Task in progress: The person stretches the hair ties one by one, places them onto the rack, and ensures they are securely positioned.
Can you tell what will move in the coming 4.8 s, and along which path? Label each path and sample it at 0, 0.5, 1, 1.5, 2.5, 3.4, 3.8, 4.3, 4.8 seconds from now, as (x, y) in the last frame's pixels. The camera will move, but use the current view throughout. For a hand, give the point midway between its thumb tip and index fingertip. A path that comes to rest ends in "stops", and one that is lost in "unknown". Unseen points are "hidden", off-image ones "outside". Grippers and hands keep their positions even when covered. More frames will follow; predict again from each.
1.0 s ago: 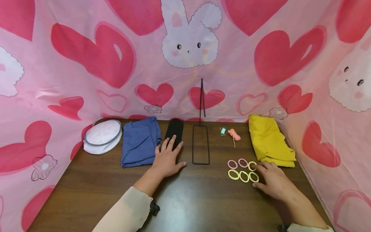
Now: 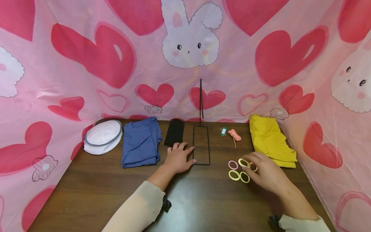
yellow hair tie: (244, 164) (230, 148) (217, 132) (210, 120) (208, 113) (205, 100) (205, 95) (205, 88) (205, 84)
right hand: (244, 165) (229, 150) (216, 134) (209, 122) (207, 113) (205, 100) (205, 95) (204, 87) (205, 83)

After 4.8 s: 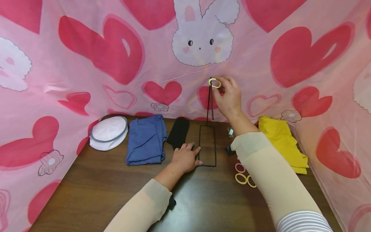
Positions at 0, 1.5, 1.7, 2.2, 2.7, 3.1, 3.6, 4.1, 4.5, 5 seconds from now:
pink hair tie: (240, 168) (240, 168) (240, 168) (240, 168) (240, 168) (240, 168) (241, 165) (237, 161) (232, 157) (226, 149)
right hand: (215, 82) (236, 134) (238, 142) (241, 157) (244, 167) (241, 168) (241, 166) (238, 163) (233, 159) (228, 151)

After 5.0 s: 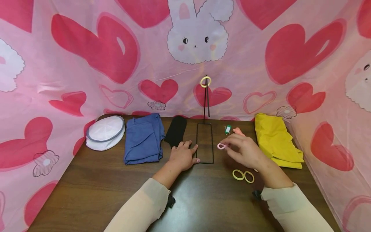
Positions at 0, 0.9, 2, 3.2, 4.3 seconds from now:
pink hair tie: (222, 146) (214, 132) (211, 116) (208, 92) (206, 83)
right hand: (224, 148) (217, 132) (215, 115) (211, 95) (214, 85)

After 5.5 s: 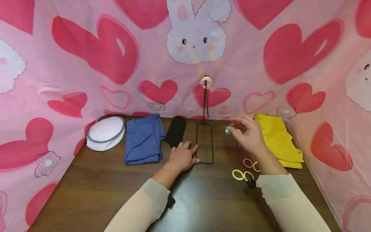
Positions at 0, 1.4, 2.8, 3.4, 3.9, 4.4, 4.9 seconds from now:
pink hair tie: (248, 163) (248, 163) (240, 156) (230, 148) (222, 135) (215, 126) (211, 118)
right hand: (230, 125) (246, 162) (242, 157) (232, 150) (223, 137) (218, 127) (214, 119)

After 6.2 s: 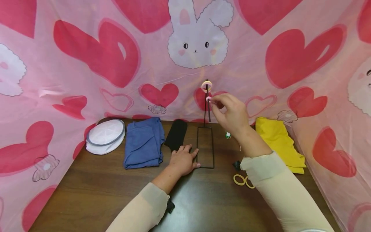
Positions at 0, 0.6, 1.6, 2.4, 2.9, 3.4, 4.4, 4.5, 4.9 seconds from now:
pink hair tie: (209, 99) (209, 90) (207, 88) stops
right hand: (212, 101) (211, 91) (218, 101) (233, 130) (243, 146) (253, 159) (259, 172) stops

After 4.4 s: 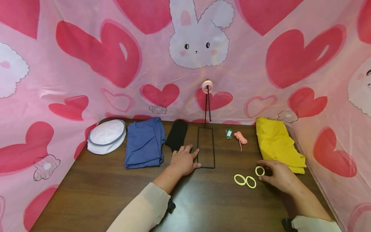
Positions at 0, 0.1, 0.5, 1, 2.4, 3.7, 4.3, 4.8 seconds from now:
yellow hair tie: (260, 171) (260, 171) (259, 169) (251, 161) (226, 132) (212, 111) (211, 98) (207, 90)
right hand: (259, 172) (259, 172) (258, 170) (251, 162) (225, 133) (212, 111) (211, 97) (210, 90)

